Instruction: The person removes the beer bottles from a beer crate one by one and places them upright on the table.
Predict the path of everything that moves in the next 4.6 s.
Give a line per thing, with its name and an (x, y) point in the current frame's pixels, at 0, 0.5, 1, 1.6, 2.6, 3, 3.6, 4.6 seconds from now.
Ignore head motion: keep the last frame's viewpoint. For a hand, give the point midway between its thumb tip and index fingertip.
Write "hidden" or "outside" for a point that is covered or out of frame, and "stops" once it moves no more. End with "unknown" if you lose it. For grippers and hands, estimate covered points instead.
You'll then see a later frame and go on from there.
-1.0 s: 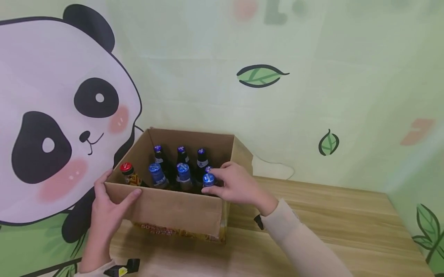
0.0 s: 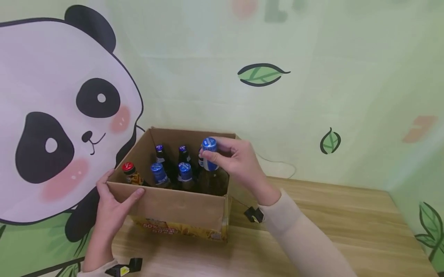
amber beer bottle with blue cap: (212, 171) (221, 147) (261, 180) (276, 228) (269, 216) (273, 201) (276, 188) (278, 179)
right hand: (201, 152) (219, 106) (267, 127) (274, 191) (267, 182) (271, 168) (273, 158) (276, 150)

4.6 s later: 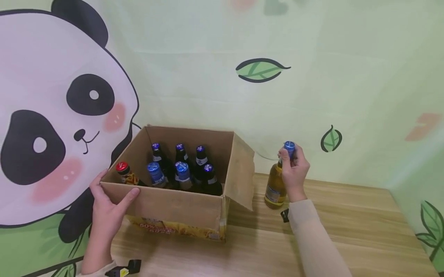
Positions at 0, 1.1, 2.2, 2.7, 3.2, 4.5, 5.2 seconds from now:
right hand: (276, 148) (279, 146) (269, 144) (225, 153) (188, 165) (185, 179) (184, 168)

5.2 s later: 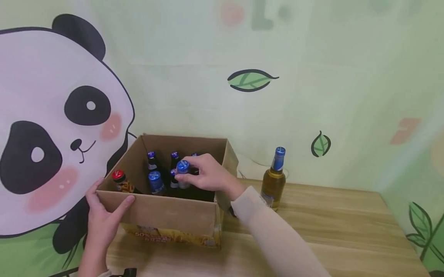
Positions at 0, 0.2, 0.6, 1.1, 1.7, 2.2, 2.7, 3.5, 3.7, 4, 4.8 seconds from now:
amber beer bottle with blue cap: (184, 178) (186, 177) (188, 177) (193, 169) (209, 160) (233, 154) (265, 181) (273, 214) stops
right hand: (179, 174) (181, 172) (180, 169) (183, 146) (209, 128) (239, 113) (258, 145) (266, 181) stops

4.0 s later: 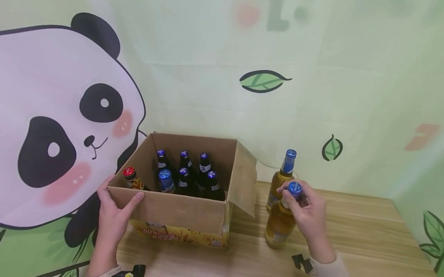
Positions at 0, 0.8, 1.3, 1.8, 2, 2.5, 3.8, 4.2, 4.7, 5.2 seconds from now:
amber beer bottle with blue cap: (282, 217) (280, 214) (276, 214) (278, 213) (278, 212) (280, 210) (284, 206) (284, 207) (284, 207) (279, 192)
right hand: (276, 185) (274, 185) (270, 186) (274, 182) (275, 180) (276, 177) (279, 172) (281, 172) (284, 168) (274, 161)

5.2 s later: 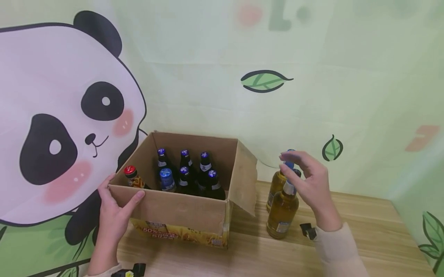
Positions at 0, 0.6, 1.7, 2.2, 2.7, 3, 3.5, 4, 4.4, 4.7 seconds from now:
amber beer bottle with blue cap: (167, 180) (167, 180) (167, 180) (168, 180) (170, 184) (172, 183) (184, 173) (200, 163) (214, 162) (220, 162)
right hand: (275, 161) (215, 164) (172, 172) (169, 182) (168, 186) (170, 185) (178, 162) (191, 138) (207, 132) (218, 133)

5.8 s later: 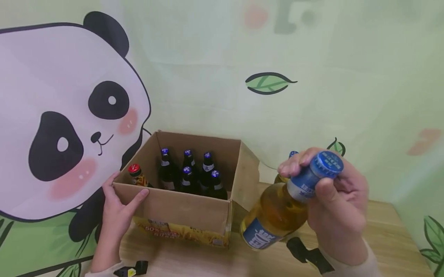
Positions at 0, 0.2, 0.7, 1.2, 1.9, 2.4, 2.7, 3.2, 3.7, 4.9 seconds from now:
amber beer bottle with blue cap: (284, 206) (287, 211) (285, 218) (282, 230) (283, 243) (284, 240) (287, 236) (289, 232) stops
right hand: (300, 169) (301, 174) (292, 184) (282, 198) (283, 210) (285, 206) (285, 202) (288, 197) stops

